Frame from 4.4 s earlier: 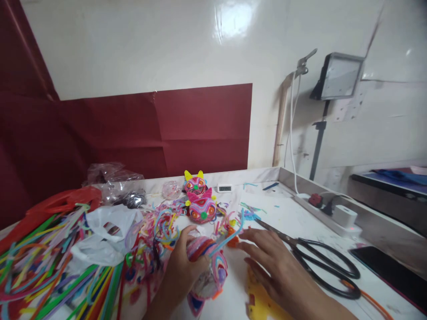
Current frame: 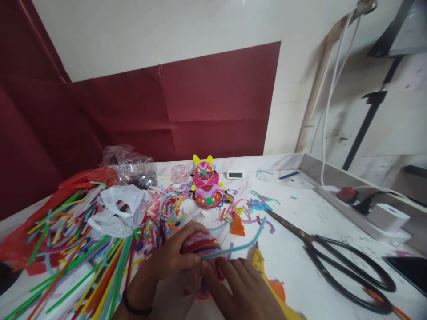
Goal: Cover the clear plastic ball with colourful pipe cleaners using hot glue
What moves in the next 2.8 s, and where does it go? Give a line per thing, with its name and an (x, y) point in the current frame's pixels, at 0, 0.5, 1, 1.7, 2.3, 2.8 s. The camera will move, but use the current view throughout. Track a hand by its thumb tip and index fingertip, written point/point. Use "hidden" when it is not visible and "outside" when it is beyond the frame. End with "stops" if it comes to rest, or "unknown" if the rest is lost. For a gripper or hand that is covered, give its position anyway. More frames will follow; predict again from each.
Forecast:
ball covered in colourful pipe cleaners: (202, 258) (203, 260) (200, 257) (200, 250) (204, 242) (206, 244)
left hand: (203, 261)/(210, 235) (202, 259)/(207, 235) (201, 253)/(205, 232) (199, 241)/(200, 222) (199, 242)/(200, 219) (198, 244)/(203, 221)

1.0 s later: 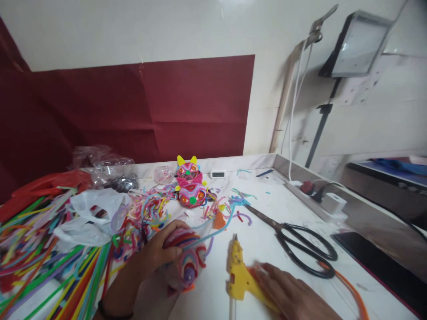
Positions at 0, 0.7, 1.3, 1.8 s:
ball covered in colourful pipe cleaners: (184, 256) (184, 249) (188, 241) (191, 243)
left hand: (185, 251)/(190, 231) (183, 240)/(184, 222) (183, 241)/(185, 219) (182, 244)/(187, 221)
right hand: (279, 301)/(256, 272) (309, 246)/(284, 232) (304, 246)/(286, 222) (302, 247)/(285, 226)

